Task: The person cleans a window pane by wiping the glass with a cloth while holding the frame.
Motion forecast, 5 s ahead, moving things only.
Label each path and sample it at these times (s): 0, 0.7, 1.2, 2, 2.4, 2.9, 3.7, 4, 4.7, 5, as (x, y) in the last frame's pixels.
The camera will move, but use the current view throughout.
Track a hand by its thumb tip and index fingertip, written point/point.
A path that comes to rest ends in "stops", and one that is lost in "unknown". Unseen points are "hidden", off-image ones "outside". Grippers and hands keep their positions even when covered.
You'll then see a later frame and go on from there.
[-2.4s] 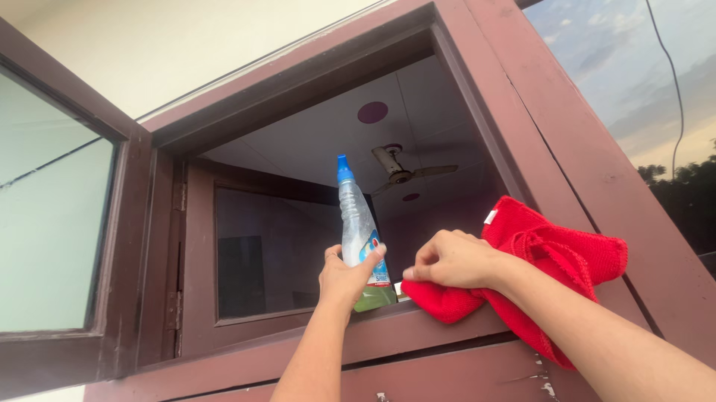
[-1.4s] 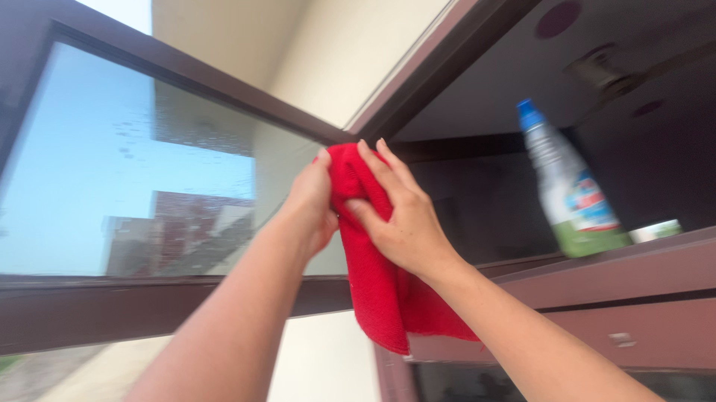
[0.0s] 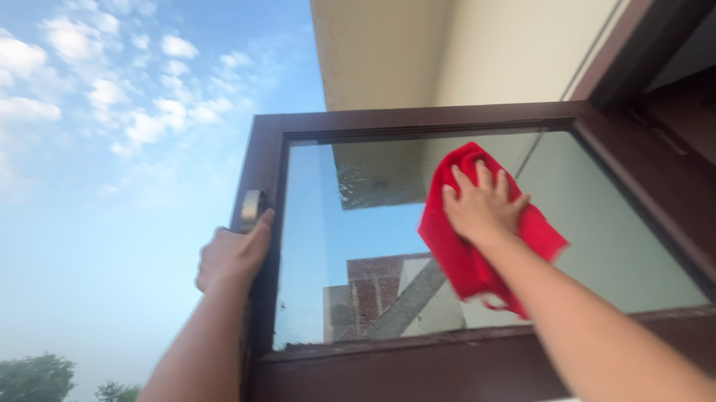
red cloth: (487, 229) (461, 203) (340, 235) (401, 193) (341, 220) (328, 210) (337, 218) (383, 244) (383, 288) (456, 246)
brown-framed glass window sash: (459, 240) (431, 243) (433, 246) (424, 249) (411, 258) (416, 253) (421, 252) (425, 251) (438, 254) (436, 255)
left hand: (270, 215)/(227, 239) (251, 226)/(215, 245) (253, 224)/(207, 242) (265, 208)/(231, 225) (269, 206)/(237, 222) (263, 207)/(247, 213) (270, 209)/(251, 222) (272, 208)/(254, 223) (285, 211)/(266, 225) (281, 217)/(252, 228)
right hand: (439, 188)/(448, 165) (420, 173)/(424, 150) (295, 211)/(287, 187) (369, 164)/(385, 138) (289, 200)/(285, 179) (282, 187)/(288, 163) (297, 192)/(306, 165) (331, 215)/(323, 186) (325, 261)/(318, 226) (413, 207)/(423, 181)

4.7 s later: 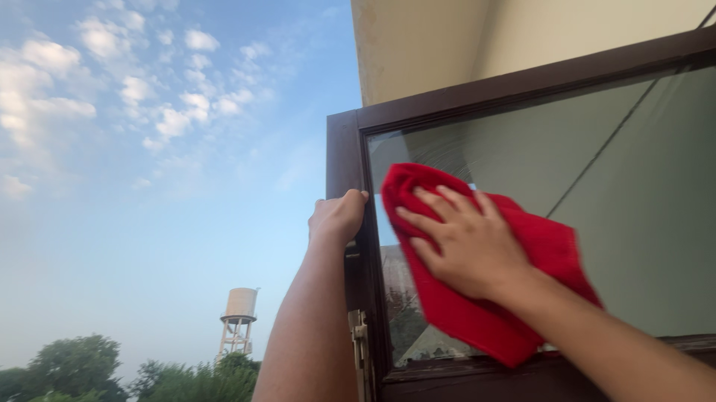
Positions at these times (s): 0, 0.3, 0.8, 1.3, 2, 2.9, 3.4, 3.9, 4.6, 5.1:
red cloth: (487, 262) (561, 212) (563, 268) (467, 222) (603, 212) (684, 196) (506, 302) (621, 224) outside outside
brown-framed glass window sash: (537, 223) (536, 224) (559, 215) (568, 216) (580, 214) (588, 201) (601, 201) (601, 204) (609, 188) (601, 180)
left hand: (364, 191)/(341, 208) (363, 197)/(330, 212) (358, 196)/(323, 214) (365, 193)/(329, 212) (373, 195)/(342, 215) (382, 231)/(356, 263) (386, 243)/(357, 290) (396, 245)/(353, 277) (404, 243)/(369, 283) (417, 257)/(384, 286)
right hand: (418, 239)/(403, 203) (505, 173)/(511, 144) (484, 251)/(464, 212) (421, 197)/(414, 162) (543, 176)/(546, 144) (598, 167)/(600, 131) (446, 303)/(421, 272) (549, 205)/(555, 172) (651, 161)/(655, 118) outside/(681, 115)

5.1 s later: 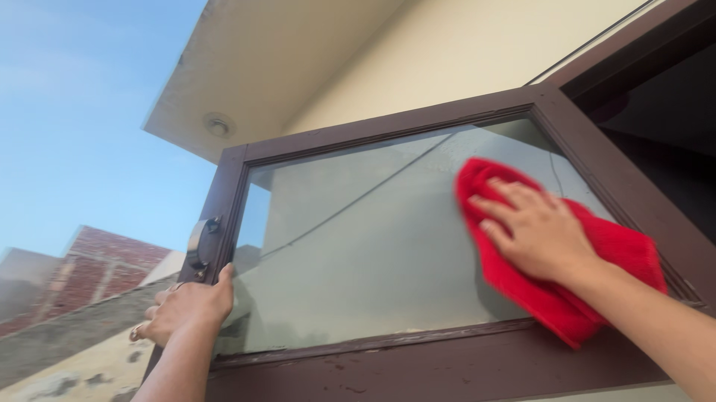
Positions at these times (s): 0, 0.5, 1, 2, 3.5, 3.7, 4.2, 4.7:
red cloth: (554, 251) (488, 294) (550, 245) (505, 220) (411, 257) (488, 201) (390, 225) (457, 226)
brown-framed glass window sash: (408, 234) (435, 239) (446, 241) (423, 250) (465, 245) (478, 248) (443, 264) (443, 271)
left hand: (228, 267)/(174, 295) (250, 288)/(229, 323) (290, 300)/(256, 314) (418, 213)/(400, 201) (355, 241)/(344, 228) (328, 258)/(315, 240) (331, 263)/(322, 242) (324, 265)/(322, 241)
right hand: (479, 231)/(464, 201) (420, 296)/(396, 270) (480, 232)/(477, 201) (464, 222)/(447, 206) (381, 253)/(370, 225) (440, 185)/(440, 161) (359, 218)/(365, 191) (413, 223)/(410, 200)

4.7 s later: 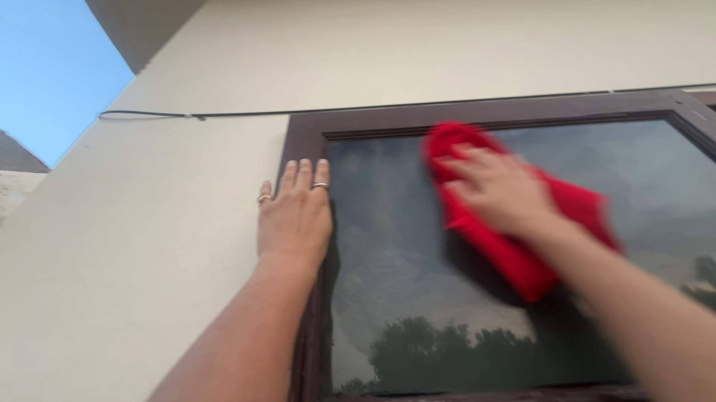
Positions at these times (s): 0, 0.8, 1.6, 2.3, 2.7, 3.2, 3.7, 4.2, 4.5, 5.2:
red cloth: (515, 212) (400, 254) (492, 231) (627, 270) outside (404, 358) (386, 364) (526, 378) (540, 371) (696, 295)
brown-framed glass window sash: (520, 257) (524, 246) (534, 244) (524, 226) (533, 245) (564, 256) (547, 256) (538, 260) (538, 260) (499, 234)
left hand: (314, 193)/(321, 158) (350, 195)/(327, 166) (346, 217)/(325, 200) (403, 258)/(381, 220) (411, 282)/(380, 245) (301, 264)/(295, 229) (279, 265)/(281, 244) (443, 271)/(406, 281) (413, 225)/(417, 253) (557, 246)/(530, 217)
right hand: (455, 190)/(451, 163) (349, 218)/(351, 189) (459, 202)/(472, 175) (554, 246)/(545, 211) (670, 334)/(616, 297) (325, 352)/(311, 326) (309, 356)/(301, 310) (469, 328)/(429, 304) (496, 332)/(495, 245) (599, 232)/(594, 203)

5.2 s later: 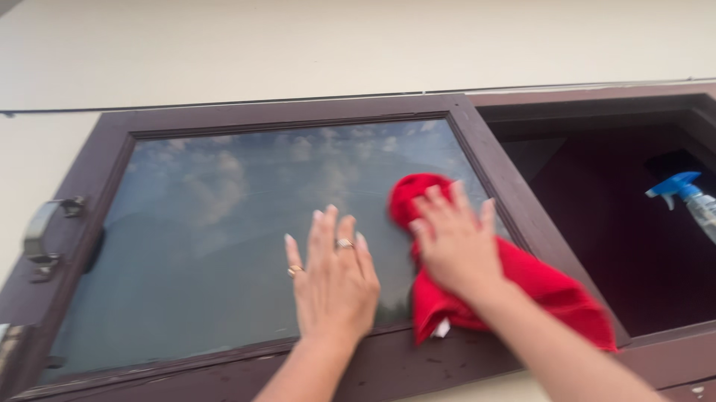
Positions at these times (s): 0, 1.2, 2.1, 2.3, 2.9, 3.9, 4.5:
red cloth: (487, 274) (480, 240) (482, 200) (431, 192) (379, 220) (383, 187) (299, 200)
brown-framed glass window sash: (285, 234) (338, 242) (332, 215) (343, 211) (336, 230) (339, 217) (258, 229)
left hand: (357, 241)/(344, 218) (410, 226)/(392, 201) (355, 174)/(335, 154) (360, 178)/(341, 155) (316, 158)/(300, 139) (210, 208)/(202, 173) (190, 199)/(184, 153)
right hand: (417, 227)/(417, 201) (437, 210)/(437, 179) (433, 161)/(427, 146) (396, 151)/(397, 136) (322, 197)/(316, 167) (333, 156)/(340, 143) (243, 181)/(247, 155)

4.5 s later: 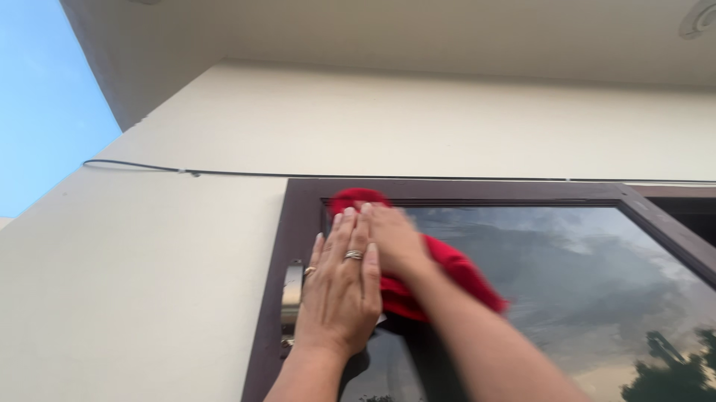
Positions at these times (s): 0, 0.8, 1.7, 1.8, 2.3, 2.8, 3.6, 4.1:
red cloth: (414, 259) (454, 308) (503, 323) (600, 331) (455, 325) (538, 338) (421, 360) outside
brown-framed glass window sash: (492, 301) (504, 309) (515, 292) (510, 291) (516, 287) (511, 288) (522, 304) (498, 290)
left hand: (371, 252)/(363, 204) (381, 263)/(368, 218) (385, 297)/(363, 258) (382, 316)/(358, 272) (354, 306)/(327, 262) (349, 304)/(318, 264) (376, 319)/(342, 271) (408, 333)/(379, 280)
right hand: (361, 232)/(363, 206) (406, 266)/(406, 235) (452, 276)/(451, 248) (537, 274)/(536, 246) (413, 272)/(420, 241) (479, 287)/(465, 258) (344, 325)/(340, 276) (653, 307)/(653, 274)

